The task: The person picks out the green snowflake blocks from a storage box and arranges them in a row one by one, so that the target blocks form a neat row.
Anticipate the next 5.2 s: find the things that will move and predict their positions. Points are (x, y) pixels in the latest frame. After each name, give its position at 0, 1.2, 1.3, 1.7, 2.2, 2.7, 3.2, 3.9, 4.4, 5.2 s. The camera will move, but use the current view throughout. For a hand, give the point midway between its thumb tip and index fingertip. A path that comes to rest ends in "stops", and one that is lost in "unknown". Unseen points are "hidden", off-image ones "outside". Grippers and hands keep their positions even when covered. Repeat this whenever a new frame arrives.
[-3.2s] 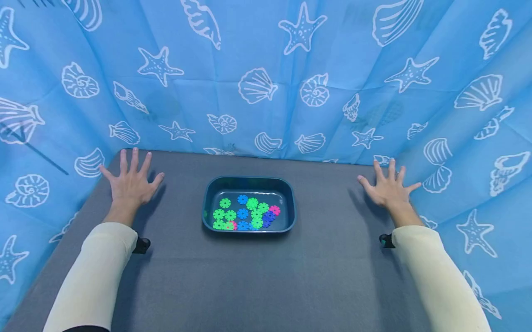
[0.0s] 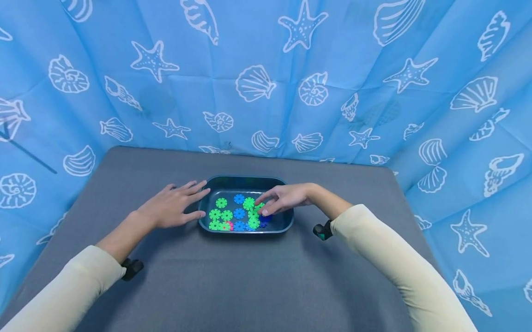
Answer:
green snowflake block: (253, 214) (247, 220) (246, 221) (247, 225) (248, 226) (262, 226) (281, 208) (300, 193) (301, 198) (299, 200)
right hand: (264, 209) (253, 218) (251, 220) (252, 226) (253, 226) (261, 218) (282, 198) (309, 187) (310, 194) (310, 196)

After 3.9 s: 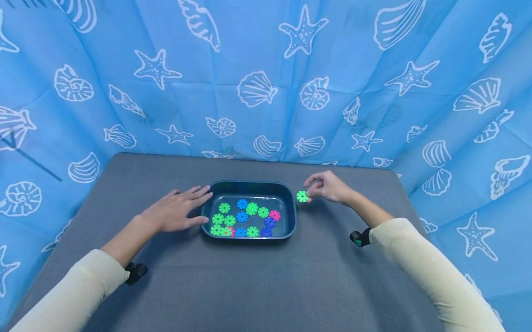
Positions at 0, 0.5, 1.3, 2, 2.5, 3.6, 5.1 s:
right hand: (311, 190) (313, 198) (313, 200) (289, 180) (263, 201) (252, 229) (253, 228)

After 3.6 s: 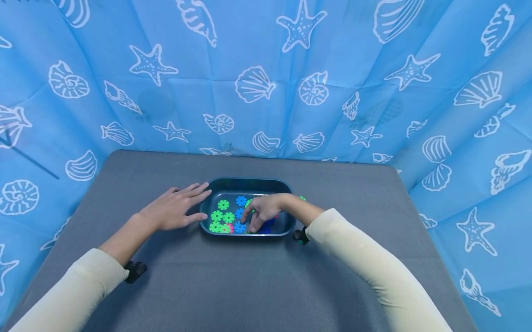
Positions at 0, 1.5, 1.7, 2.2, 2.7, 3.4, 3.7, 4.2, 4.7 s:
green snowflake block: (250, 229) (252, 231) (259, 230) (285, 214) (312, 203) stops
right hand: (251, 226) (252, 225) (258, 223) (286, 205) (318, 195) (323, 198) (322, 198) (323, 197) (315, 178)

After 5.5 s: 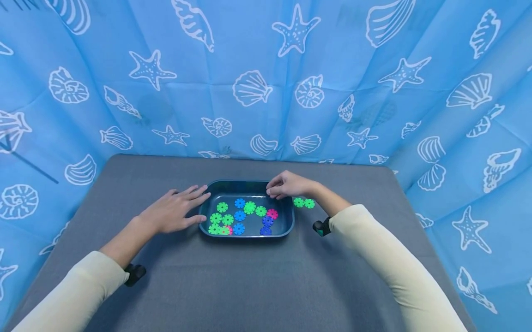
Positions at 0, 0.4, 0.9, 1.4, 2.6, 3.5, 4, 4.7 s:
green snowflake block: (261, 211) (261, 211) (255, 219) (250, 230) (249, 232) (267, 227) (293, 203) (321, 201)
right hand: (273, 191) (267, 201) (259, 211) (253, 221) (245, 229) (267, 217) (298, 194) (330, 196)

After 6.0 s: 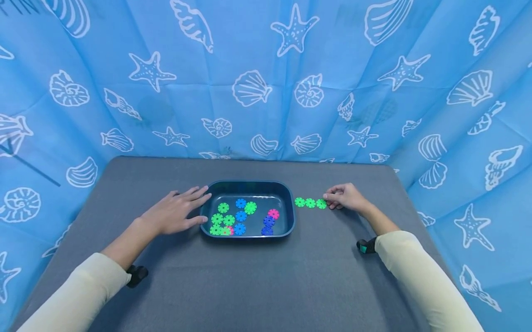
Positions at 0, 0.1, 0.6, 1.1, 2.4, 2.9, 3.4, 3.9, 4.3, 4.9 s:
green snowflake block: (250, 207) (250, 207) (250, 207) (250, 207) (247, 214) (247, 223) (248, 232) (249, 233) (251, 233) (255, 232)
right hand: (330, 196) (329, 193) (305, 178) (278, 182) (253, 208) (252, 218) (252, 229) (252, 236) (254, 236) (254, 228)

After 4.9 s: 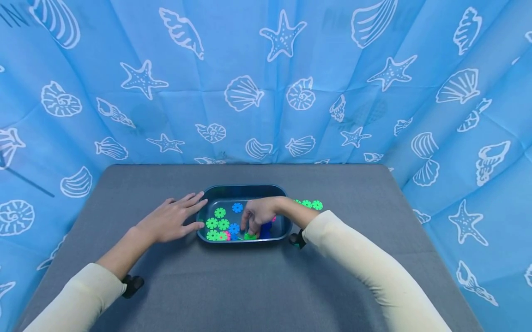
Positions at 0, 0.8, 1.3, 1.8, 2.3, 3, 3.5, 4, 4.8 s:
green snowflake block: (251, 235) (269, 223) (296, 201) (320, 196) (328, 205) (329, 206) (328, 206) (327, 206) hidden
right hand: (250, 231) (269, 214) (302, 195) (329, 191) (337, 201) (337, 202) (337, 202) (324, 187) (260, 214)

